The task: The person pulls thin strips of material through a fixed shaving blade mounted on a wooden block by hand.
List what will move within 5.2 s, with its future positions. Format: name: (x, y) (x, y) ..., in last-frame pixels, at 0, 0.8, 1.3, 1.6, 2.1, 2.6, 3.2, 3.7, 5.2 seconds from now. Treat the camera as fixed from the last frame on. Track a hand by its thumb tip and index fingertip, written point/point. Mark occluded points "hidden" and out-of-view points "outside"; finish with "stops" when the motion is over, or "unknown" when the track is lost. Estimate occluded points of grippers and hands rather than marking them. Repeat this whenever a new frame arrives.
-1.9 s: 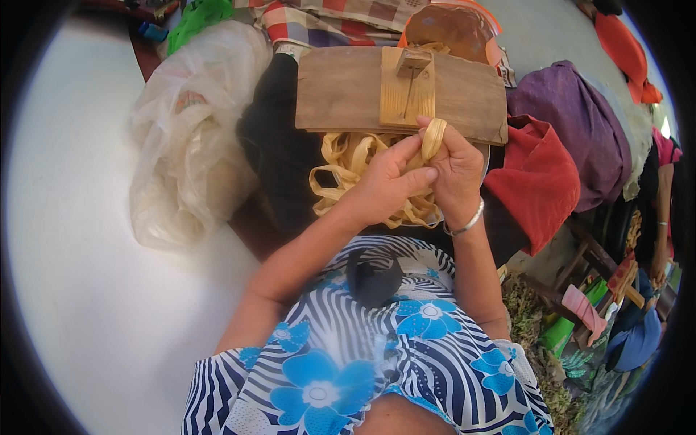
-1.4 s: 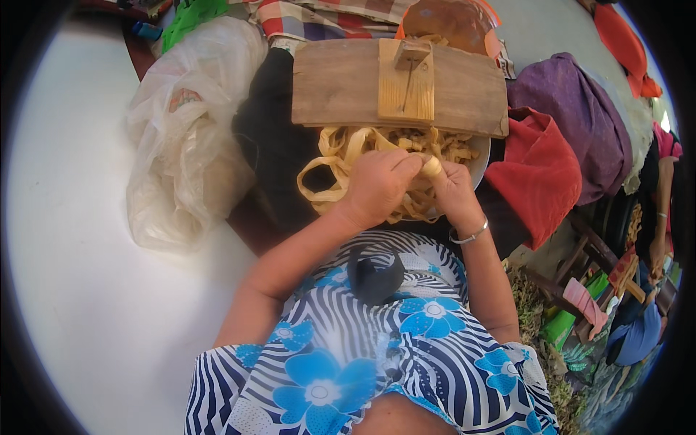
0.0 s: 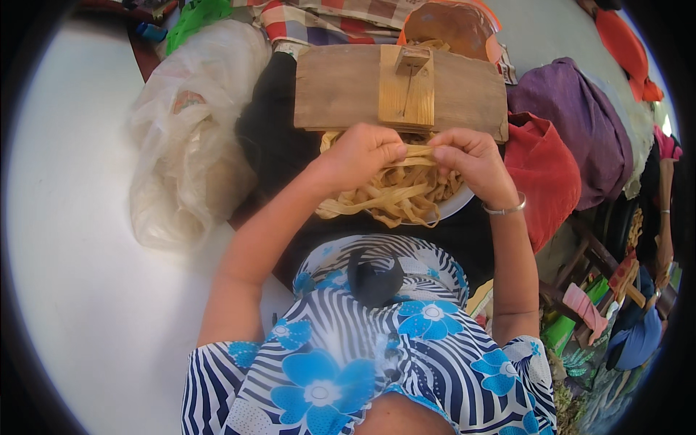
long pale yellow strip: (418, 156) (392, 124) (390, 220) (421, 150) (414, 158) (422, 167) (427, 155) (404, 165) (404, 105)
left hand: (402, 151)/(398, 157) (381, 120)/(379, 116) (407, 169)/(405, 180) (416, 185)/(424, 166) (396, 185)/(409, 178) (403, 173)/(410, 159) (418, 160)/(411, 148) (387, 169)/(387, 164) (387, 95)/(384, 92)
right hand: (437, 151)/(431, 148) (450, 126)/(456, 122) (392, 216)/(379, 219) (425, 146)/(420, 126) (415, 160)/(409, 140) (421, 167)/(417, 163) (426, 168)/(425, 159) (442, 159)/(449, 129) (425, 105)/(424, 104)

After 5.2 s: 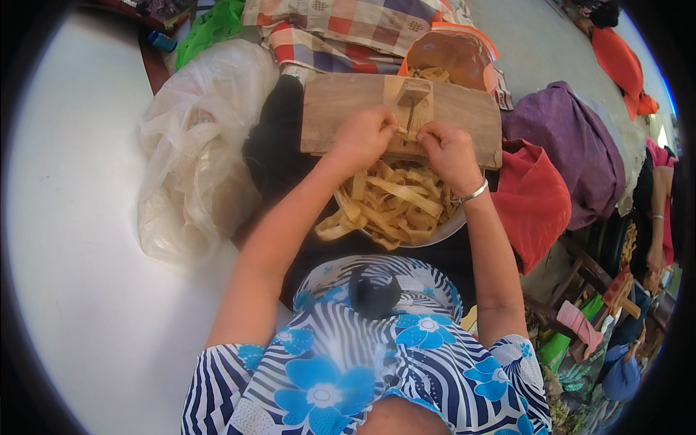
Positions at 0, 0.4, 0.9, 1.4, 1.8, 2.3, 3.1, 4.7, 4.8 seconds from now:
long pale yellow strip: (405, 133) (413, 144) (435, 191) (431, 219) (428, 223) (428, 222) (449, 173) (419, 188) (419, 194)
left hand: (390, 123)/(387, 120) (413, 154)/(416, 148) (438, 201)/(433, 190) (422, 225)/(415, 226) (421, 228)/(426, 220) (438, 218)/(442, 226) (441, 199)/(445, 188) (407, 197)/(407, 192) (410, 196)/(410, 190)
right hand: (425, 133)/(423, 132) (435, 186)/(432, 169) (447, 206)/(457, 210) (446, 223)/(457, 226) (439, 236)/(444, 234) (430, 208)/(435, 206) (446, 171)/(445, 155) (430, 185)/(425, 172) (427, 189)/(421, 179)

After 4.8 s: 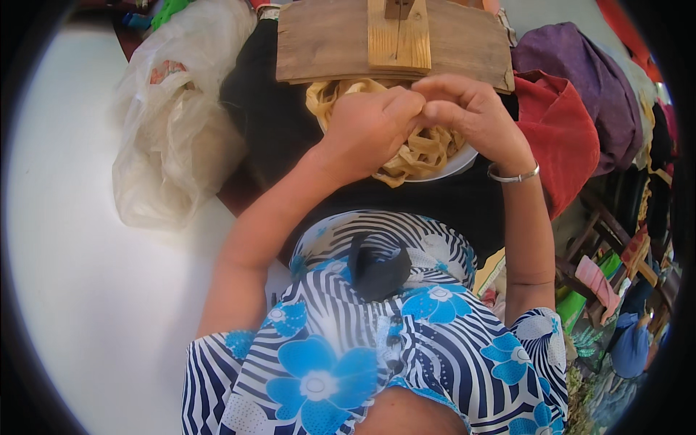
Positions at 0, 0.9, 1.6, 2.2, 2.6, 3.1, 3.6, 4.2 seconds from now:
long pale yellow strip: (422, 113) (375, 46) (534, 282) (442, 97) (439, 117) (443, 106) (425, 125) (407, 58)
left hand: (411, 116)/(409, 109) (370, 40)/(366, 39) (502, 227)/(506, 200) (448, 121)/(458, 118) (422, 126)/(429, 115) (436, 117)/(431, 109) (396, 137)/(392, 140) (385, 52)/(384, 55)
right hand: (431, 107)/(422, 97) (441, 57)/(442, 50) (543, 306)/(525, 283) (447, 89)/(445, 71) (434, 118)/(428, 119) (441, 122)/(437, 113) (462, 113)/(456, 102) (435, 57)/(427, 56)

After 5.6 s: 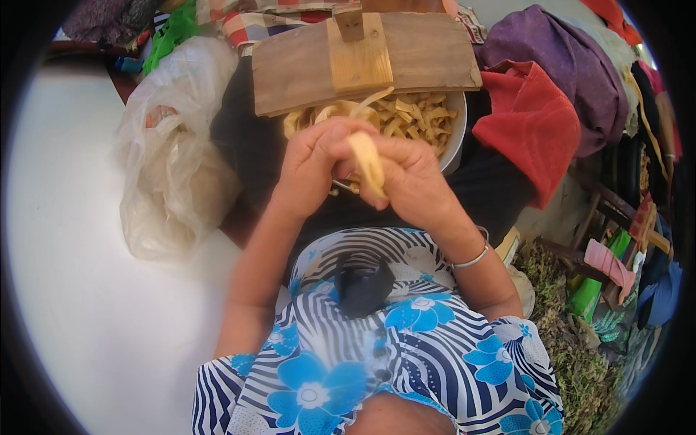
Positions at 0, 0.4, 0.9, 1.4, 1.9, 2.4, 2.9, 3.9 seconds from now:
long pale yellow strip: (368, 161) (342, 137) (375, 150) (382, 120) (372, 122) (362, 70) (317, 59) (375, 122)
left hand: (346, 128)/(369, 135) (344, 163)/(353, 158) (367, 159)/(372, 137) (372, 121)/(376, 128) (361, 140)/(359, 135) (339, 69)/(342, 78) (307, 65)/(316, 69) (360, 133)/(381, 133)
right hand: (361, 153)/(335, 152) (349, 147)/(358, 144) (372, 146)/(352, 146) (390, 124)/(389, 116) (386, 121)/(381, 99) (387, 63)/(382, 63) (411, 78)/(413, 70) (388, 126)/(381, 115)

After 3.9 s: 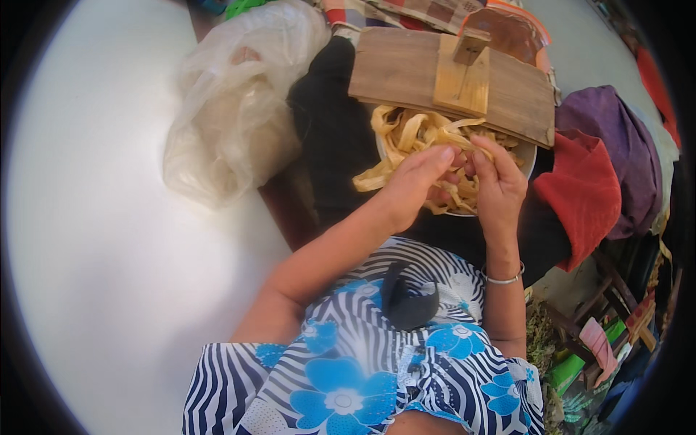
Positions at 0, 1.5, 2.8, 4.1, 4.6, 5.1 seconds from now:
long pale yellow strip: (462, 145) (444, 133) (480, 137) (477, 150) (469, 110) (427, 82)
left hand: (449, 149)/(462, 156) (441, 137)/(435, 133) (474, 154)/(472, 155) (451, 159)/(452, 152) (448, 102)/(448, 105) (425, 74)/(419, 72)
right hand: (472, 152)/(469, 140) (513, 113)/(513, 101) (489, 132)/(486, 124) (502, 138)/(492, 123) (494, 112)/(488, 109) (490, 97)/(492, 95)

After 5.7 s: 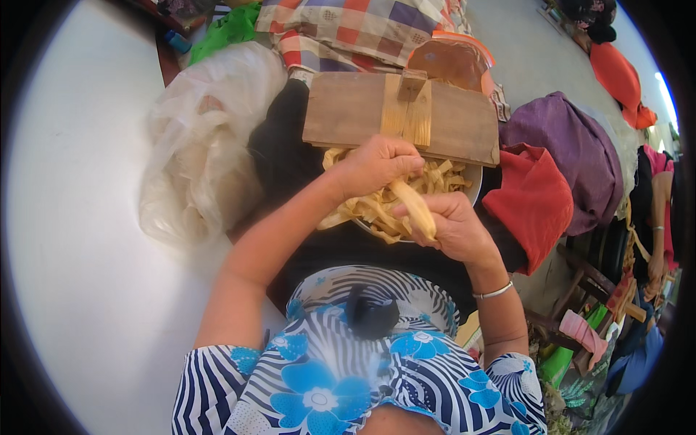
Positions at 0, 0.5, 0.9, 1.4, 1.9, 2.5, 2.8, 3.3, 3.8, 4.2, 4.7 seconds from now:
long pale yellow strip: (413, 204) (424, 167) (420, 193) (430, 179) (416, 174) (403, 124) (378, 118) (401, 199) (446, 161) (416, 202) (427, 191)
left hand: (422, 161)/(418, 173) (421, 185)/(422, 186) (408, 196)/(421, 179) (413, 187)/(412, 192) (405, 175)/(406, 173) (390, 115)/(386, 112) (373, 113)/(368, 114) (412, 168)/(408, 177) (434, 197)/(447, 189) (396, 207)/(409, 194) (426, 198)/(427, 182)
right hand: (409, 206)/(399, 211) (428, 167)/(426, 158) (417, 187)/(403, 188) (443, 177)/(442, 171) (432, 174)/(425, 168) (423, 125)/(422, 122) (442, 136)/(443, 133) (415, 204)/(420, 214) (448, 159)/(445, 136) (417, 203)/(412, 197) (422, 198)/(416, 187)

